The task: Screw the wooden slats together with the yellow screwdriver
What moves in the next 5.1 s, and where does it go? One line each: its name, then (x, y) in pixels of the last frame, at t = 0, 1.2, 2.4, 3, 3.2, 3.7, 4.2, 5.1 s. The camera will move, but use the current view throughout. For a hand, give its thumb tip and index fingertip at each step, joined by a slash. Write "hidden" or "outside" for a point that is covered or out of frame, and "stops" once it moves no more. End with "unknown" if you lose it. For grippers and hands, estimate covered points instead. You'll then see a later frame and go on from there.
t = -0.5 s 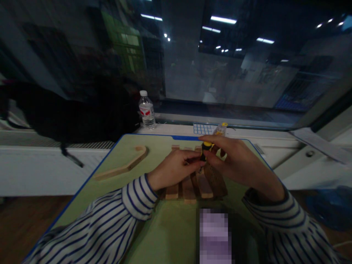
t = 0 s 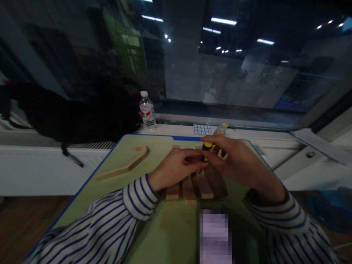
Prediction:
right hand: (206, 154)/(201, 142) (207, 154)/(201, 142) (203, 155)/(205, 145) (208, 154)/(201, 143) (207, 154)/(201, 143) (203, 154)/(203, 146) (202, 154)/(206, 148) (208, 157)/(202, 137)

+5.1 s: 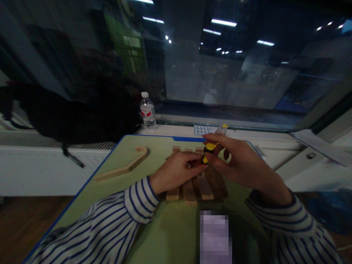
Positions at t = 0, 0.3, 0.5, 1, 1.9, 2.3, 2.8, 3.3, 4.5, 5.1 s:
right hand: (209, 158)/(203, 138) (209, 156)/(200, 145) (207, 156)/(200, 145) (203, 156)/(203, 149) (205, 158)/(202, 141) (209, 155)/(200, 145) (206, 154)/(200, 145) (203, 154)/(202, 147) (199, 155)/(206, 149) (208, 157)/(199, 142)

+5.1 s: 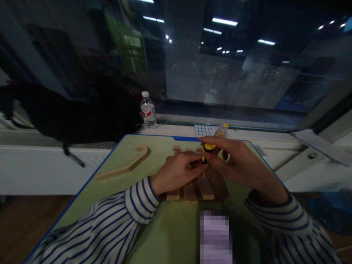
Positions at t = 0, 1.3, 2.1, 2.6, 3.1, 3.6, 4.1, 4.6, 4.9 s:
right hand: (208, 157)/(199, 141) (201, 158)/(203, 151) (199, 158)/(204, 149) (208, 159)/(198, 143) (205, 157)/(199, 150) (201, 157)/(203, 149) (199, 156)/(205, 151) (197, 156)/(209, 150) (199, 156)/(205, 145)

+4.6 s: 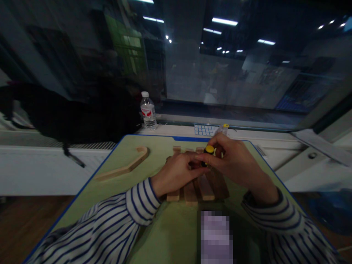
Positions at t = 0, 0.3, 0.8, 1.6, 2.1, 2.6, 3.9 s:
right hand: (197, 156)/(208, 150) (198, 156)/(205, 145) (203, 156)/(200, 140) (203, 156)/(200, 148) (198, 156)/(201, 152) (197, 155)/(202, 151) (206, 159)/(198, 149)

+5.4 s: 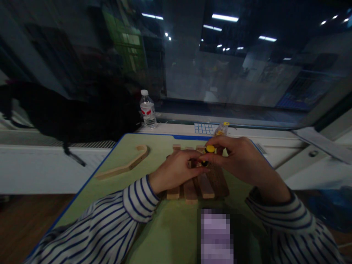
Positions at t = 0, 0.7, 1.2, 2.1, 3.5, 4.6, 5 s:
left hand: (208, 170)/(207, 163) (206, 168)/(210, 162) (205, 167)/(207, 166) (194, 153)/(199, 146) (192, 150)/(193, 147) (206, 167)/(210, 165) (207, 166)/(209, 165)
right hand: (202, 157)/(206, 150) (200, 156)/(204, 147) (202, 154)/(202, 140) (204, 154)/(202, 146) (204, 154)/(203, 148) stops

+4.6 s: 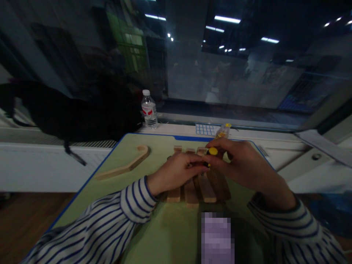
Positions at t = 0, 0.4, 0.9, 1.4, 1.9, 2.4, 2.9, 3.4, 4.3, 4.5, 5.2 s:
right hand: (206, 159)/(206, 150) (211, 160)/(205, 151) (209, 156)/(206, 150) (209, 155)/(206, 149) (208, 154)/(208, 150) (206, 153)/(210, 151) (206, 154)/(211, 151) (210, 156)/(205, 142) (210, 153)/(206, 147) (209, 153)/(208, 148) (205, 154)/(212, 152)

